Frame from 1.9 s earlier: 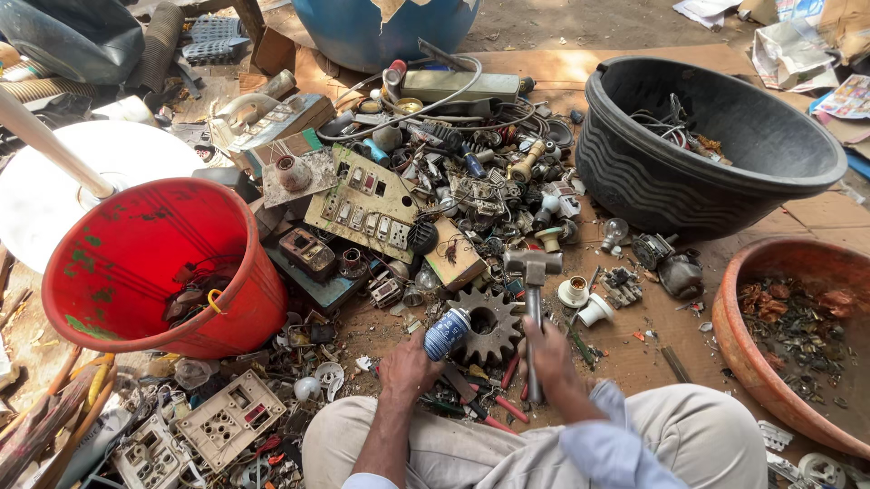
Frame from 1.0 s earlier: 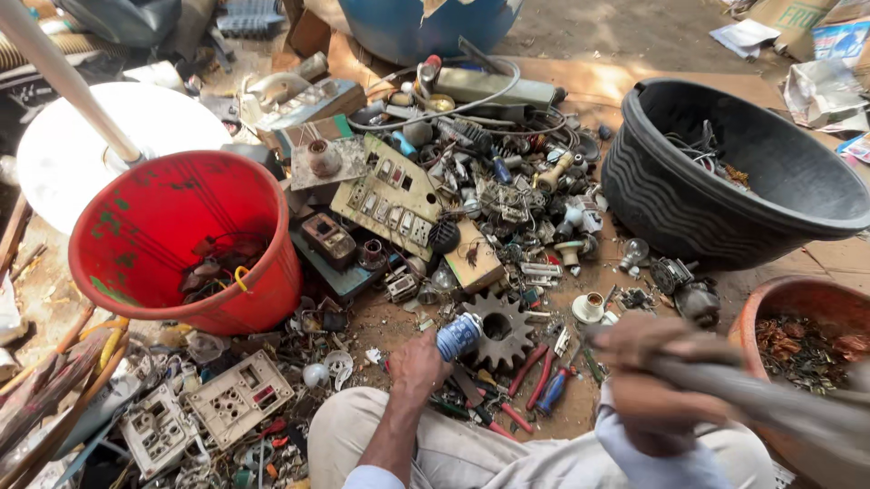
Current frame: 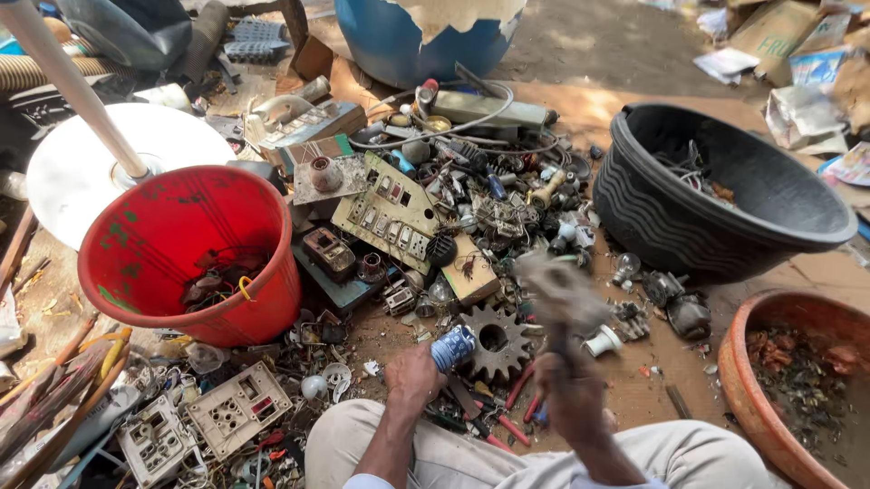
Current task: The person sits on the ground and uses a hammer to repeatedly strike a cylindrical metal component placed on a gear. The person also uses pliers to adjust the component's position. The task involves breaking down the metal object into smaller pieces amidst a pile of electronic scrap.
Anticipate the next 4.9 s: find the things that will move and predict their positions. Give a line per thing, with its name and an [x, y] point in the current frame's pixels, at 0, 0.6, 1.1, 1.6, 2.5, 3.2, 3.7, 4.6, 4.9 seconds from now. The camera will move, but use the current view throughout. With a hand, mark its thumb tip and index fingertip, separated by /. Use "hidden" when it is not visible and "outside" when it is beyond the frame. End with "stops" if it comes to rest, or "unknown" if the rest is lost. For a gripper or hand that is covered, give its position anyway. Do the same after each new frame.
steel hammer: [561, 323] [521, 345] [508, 356] [525, 336] [551, 329] [518, 385] [518, 385] [527, 370] [525, 372]
large blue cylindrical component: [451, 349] [452, 351] [453, 353] [452, 355] [413, 329] [507, 372] [696, 136] stops
thin metal rod: hidden hidden hidden hidden [476, 328] [480, 323] [482, 320] [477, 341] [368, 323]
left hand: [439, 382]/[427, 356] [440, 385]/[423, 363] [435, 382]/[424, 354] [429, 369]/[422, 356] [425, 360]/[402, 346] [501, 404]/[496, 360] [476, 317]/[470, 314] [465, 336]/[471, 339] [358, 338]/[357, 332]
right hand: [550, 361]/[542, 367] [523, 365]/[524, 379] [503, 370]/[522, 384] [525, 366]/[527, 383] [547, 357]/[536, 369] [495, 386]/[501, 368] [623, 275]/[613, 276] [516, 382]/[513, 381] [502, 395]/[506, 390]

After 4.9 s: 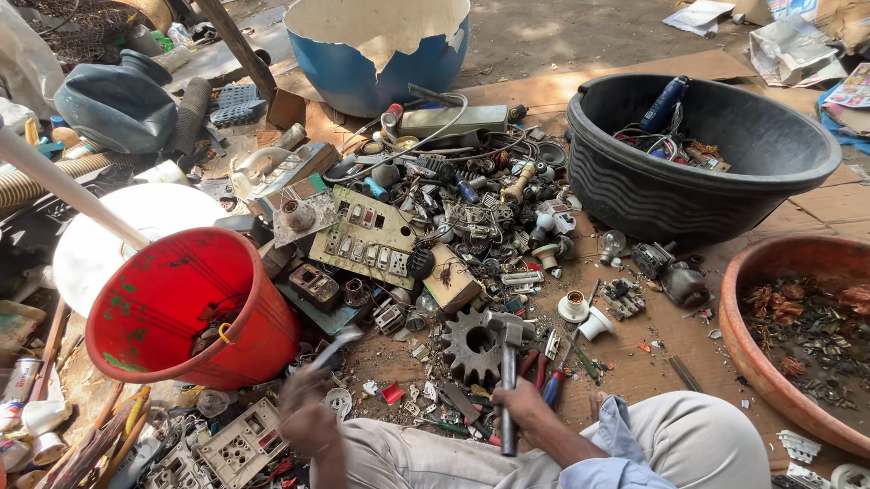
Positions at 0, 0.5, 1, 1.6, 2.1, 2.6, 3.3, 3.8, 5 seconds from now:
steel hammer: [510, 369] [494, 370] [494, 382] [494, 382] [494, 382] [494, 364] [485, 345] [489, 336] [489, 351]
slim dark blue cylindrical component: [466, 192] [466, 192] [466, 192] [470, 174] [431, 312] [448, 344] [452, 351] [447, 340] [450, 347]
left hand: [333, 364]/[331, 359] [343, 388]/[313, 379] [425, 324]/[405, 311] [426, 318]/[414, 308] [436, 320]/[444, 320] [447, 352]/[440, 353] [462, 362]/[446, 353] [458, 361]/[444, 358] [440, 358]/[441, 359]
right hand: [493, 396]/[499, 390] [482, 404]/[497, 392] [510, 274]/[514, 278] [469, 185]/[487, 181] [441, 340]/[447, 328] [489, 359]/[484, 377] [484, 359]/[498, 354] [493, 360]/[513, 361] [482, 376]/[492, 380]

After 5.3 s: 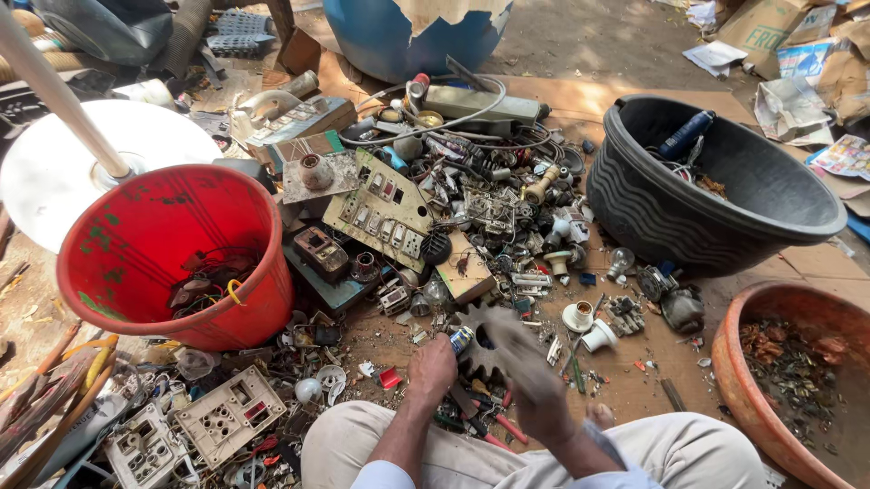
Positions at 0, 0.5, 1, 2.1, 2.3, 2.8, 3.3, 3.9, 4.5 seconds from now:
steel hammer: [514, 353] [513, 354] [517, 355] [509, 381] stops
slim dark blue cylindrical component: [459, 341] [458, 337] [453, 339] [491, 365] [514, 364] [759, 121] hidden hidden hidden
round black ribbed component: [435, 247] [435, 247] [435, 247] [435, 247] [435, 247] [435, 247] [432, 244] [510, 322] [495, 353]
left hand: [442, 350]/[441, 350] [442, 352]/[440, 352] [436, 348]/[436, 340] [490, 379]/[483, 354] [517, 412]/[510, 367] [432, 319]/[419, 309] [431, 320]/[421, 313] [458, 327]/[463, 315] [457, 361]/[467, 369]
right hand: [503, 388]/[509, 367] [508, 376]/[515, 372] [515, 369]/[515, 394] [487, 380]/[500, 364] [504, 370]/[506, 368] [515, 282]/[519, 279] [418, 255]/[433, 231] [542, 303]/[521, 314] [503, 361]/[510, 331]

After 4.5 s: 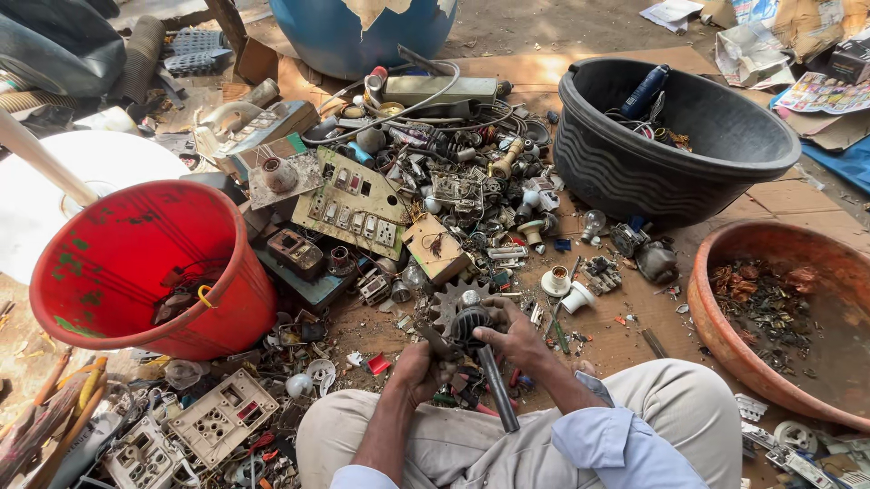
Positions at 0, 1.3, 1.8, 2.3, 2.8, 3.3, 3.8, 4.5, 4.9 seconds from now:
round black ribbed component: [472, 327] [450, 362] [434, 351] [415, 344] [386, 332] [376, 332] [390, 339] [408, 347] [410, 346]
red-handled pliers: [469, 399] [469, 399] [469, 399] [469, 399] [455, 378] [485, 344] [464, 397] [466, 380] [464, 383]
left hand: [438, 341]/[449, 347] [418, 321]/[416, 329] [422, 318]/[435, 320] [388, 310]/[417, 312] [376, 310]/[380, 321] [358, 318]/[368, 311] [382, 332]/[381, 316] [402, 340]/[409, 326] [405, 337]/[410, 328]
right hand: [476, 333]/[483, 305] [447, 374]/[441, 359] [433, 383]/[437, 330] [516, 345]/[521, 345] [456, 396]/[461, 401] [496, 366]/[503, 375] [489, 435]/[462, 399] [493, 422]/[467, 388] [492, 426]/[474, 407]

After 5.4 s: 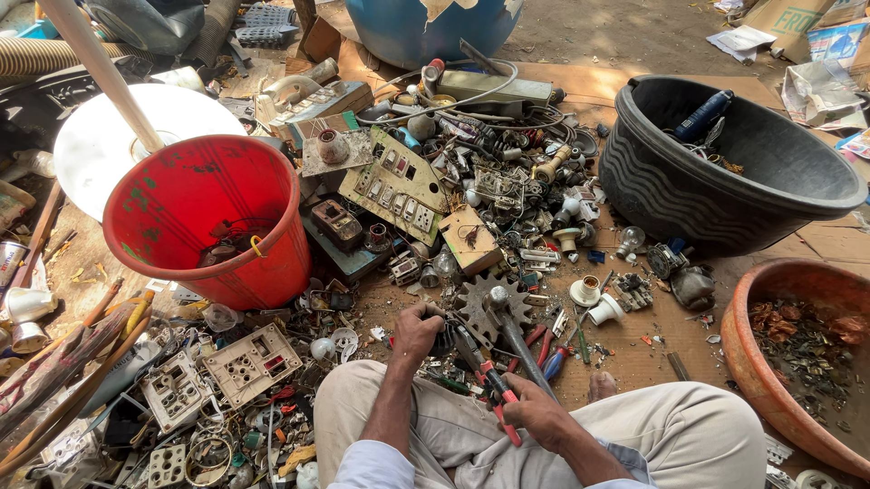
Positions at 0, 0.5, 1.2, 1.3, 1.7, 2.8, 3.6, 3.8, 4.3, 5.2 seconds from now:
steel hammer: [515, 337] [515, 337] [515, 337] [515, 337] [515, 337] [515, 337] [515, 337] [515, 337] [520, 312] [515, 295]
round black ribbed component: [439, 334] [440, 336] [441, 340] [441, 339] [441, 340] [444, 343] [434, 329] [458, 328] [454, 307] [462, 311]
left hand: [438, 321]/[443, 317] [439, 323]/[445, 319] [449, 321]/[446, 323] [448, 321]/[446, 324] [448, 321]/[444, 322] [451, 324]/[449, 327] [424, 300]/[446, 318] [432, 292]/[470, 324] [447, 299]/[459, 306] [456, 309]/[458, 323]
right hand: [507, 417]/[491, 396] [506, 416]/[489, 395] [507, 423]/[503, 404] [507, 424]/[496, 396] [519, 421]/[489, 400] [499, 423]/[504, 426] [474, 366]/[481, 344] [484, 328]/[481, 320] [513, 322]/[524, 309] [510, 324]/[511, 332]

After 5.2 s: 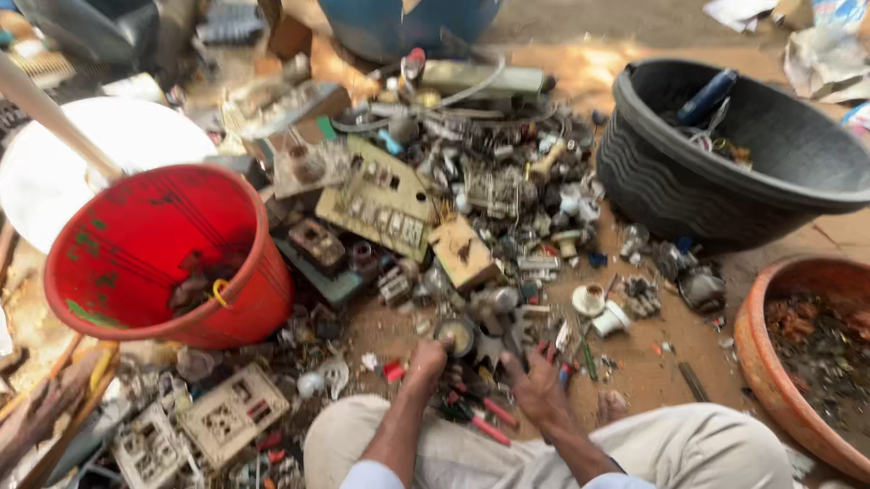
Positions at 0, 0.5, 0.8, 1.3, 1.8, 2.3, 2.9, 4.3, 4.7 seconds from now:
steel hammer: [511, 333] [496, 339] [514, 348] [502, 346] [502, 349] [521, 343] [492, 355] [516, 332] [485, 352]
round black ribbed component: [455, 337] [455, 335] [458, 347] [455, 340] [456, 343] [456, 345] [453, 343] [439, 350] [437, 337]
left hand: [449, 336]/[452, 351] [451, 340]/[457, 356] [454, 342]/[457, 357] [455, 338]/[454, 346] [454, 339]/[452, 347] [454, 339]/[455, 350] [454, 338]/[453, 347] [438, 348]/[433, 358] [438, 349]/[424, 355]
right hand: [507, 357]/[509, 362] [499, 367]/[506, 365] [512, 353]/[516, 340] [502, 358]/[512, 349] [510, 360]/[512, 353] [515, 359]/[520, 369] [502, 363]/[512, 352] [516, 363]/[515, 364] [485, 374]/[499, 375]

